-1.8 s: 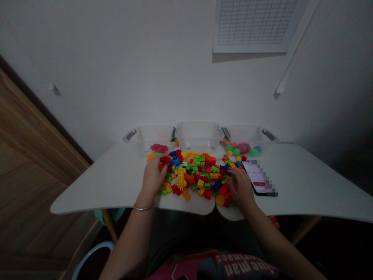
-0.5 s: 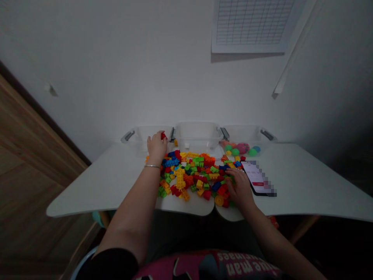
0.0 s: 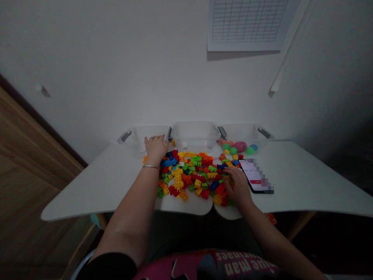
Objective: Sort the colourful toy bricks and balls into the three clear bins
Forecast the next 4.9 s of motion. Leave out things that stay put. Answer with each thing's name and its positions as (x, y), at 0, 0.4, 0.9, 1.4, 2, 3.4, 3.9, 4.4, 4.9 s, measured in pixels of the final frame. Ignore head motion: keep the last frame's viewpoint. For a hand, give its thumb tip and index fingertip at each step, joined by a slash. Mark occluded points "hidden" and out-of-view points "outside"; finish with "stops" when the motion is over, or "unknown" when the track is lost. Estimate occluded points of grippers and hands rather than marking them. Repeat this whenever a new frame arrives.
red wheeled brick: (156, 140) (154, 143) (150, 149) stops
yellow wheeled brick: (178, 178) (178, 178) (178, 178) (178, 175) (178, 171) (161, 142) (159, 147) stops
left hand: (167, 141)/(165, 135) (163, 142)/(162, 132) (178, 186)/(182, 177) (179, 190)/(181, 181) (180, 183)/(179, 179) (163, 145)/(160, 140) (166, 147)/(167, 139) (172, 165)/(176, 155) (170, 164)/(176, 157)

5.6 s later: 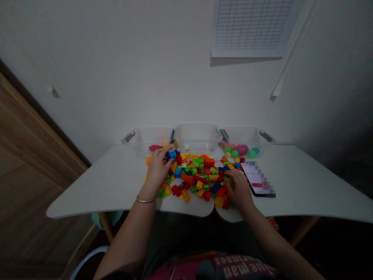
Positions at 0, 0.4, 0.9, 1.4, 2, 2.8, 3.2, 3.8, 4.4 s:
blue wheeled brick: (171, 155) (169, 154) (155, 134) (159, 138) (156, 144) (152, 150) stops
blue ball: (178, 173) (178, 173) (178, 173) (178, 173) (178, 173) (178, 173) (178, 173) (178, 174) (202, 175)
left hand: (172, 158)/(172, 148) (168, 153)/(163, 148) (155, 136)/(145, 133) (158, 141)/(159, 135) (162, 146)/(164, 140) (177, 177)/(179, 169) (177, 174)/(178, 168) (184, 174)/(182, 169) (201, 178)/(203, 171)
right hand: (227, 181)/(224, 174) (227, 181)/(224, 175) (227, 181)/(224, 174) (227, 180)/(224, 175) (227, 181)/(224, 175) (228, 181)/(223, 174) (227, 180)/(223, 174) (228, 179)/(225, 173) (204, 175)/(204, 170)

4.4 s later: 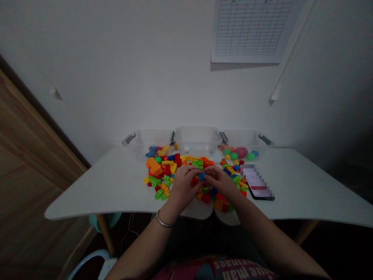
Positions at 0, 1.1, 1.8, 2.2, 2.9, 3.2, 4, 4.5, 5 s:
blue ball: (202, 177) (235, 146) hidden hidden hidden hidden hidden hidden hidden
red ball: hidden hidden hidden hidden (179, 167) (195, 172) (239, 139) hidden hidden
left hand: (200, 180)/(203, 173) (166, 183)/(171, 175) (162, 180)/(163, 179) (164, 174)/(164, 172) (177, 171)/(177, 167) (191, 176)/(193, 170) (188, 185)/(188, 173) (188, 185)/(188, 172) (188, 183)/(185, 170)
right hand: (204, 177)/(204, 172) (236, 143)/(233, 144) (236, 144)/(234, 139) (216, 161)/(212, 156) (201, 171)/(198, 165) (195, 170)/(195, 168) (238, 140)/(235, 137) (235, 145)/(234, 144) (232, 158)/(229, 156)

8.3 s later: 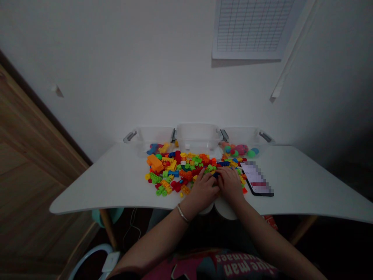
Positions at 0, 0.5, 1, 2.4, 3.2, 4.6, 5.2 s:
white ball: hidden hidden (190, 167) (157, 141) hidden hidden hidden
small yellow brick: hidden hidden hidden hidden hidden (186, 132) (187, 145)
left hand: (219, 193)/(219, 190) (216, 191)/(216, 192) (196, 166)/(197, 166) (160, 142)/(161, 138) (197, 181)/(201, 176) (185, 138)/(190, 136) (186, 138)/(190, 136)

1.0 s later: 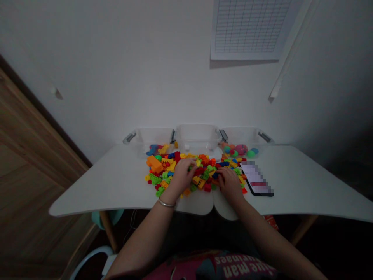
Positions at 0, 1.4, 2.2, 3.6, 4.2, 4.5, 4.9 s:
white ball: (190, 167) (157, 142) hidden hidden hidden hidden hidden
small yellow brick: hidden hidden hidden (185, 133) (186, 146) stops
left hand: (196, 167)/(197, 167) (160, 143)/(161, 139) (197, 182)/(200, 177) (184, 139)/(189, 136) (185, 139)/(189, 136) (190, 149)/(194, 144) (187, 175)/(188, 170)

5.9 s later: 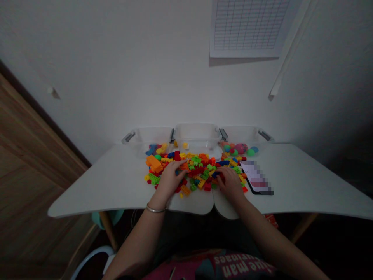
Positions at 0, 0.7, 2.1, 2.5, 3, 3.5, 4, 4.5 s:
orange wheeled brick: (184, 166) hidden (164, 146) (157, 134) (164, 141) (165, 147) stops
left hand: (185, 170)/(186, 162) (192, 181)/(192, 172) (168, 149)/(163, 147) (155, 138)/(156, 136) (159, 142)/(158, 143) (162, 150)/(164, 145) (184, 196)/(184, 192) (188, 183)/(188, 183)

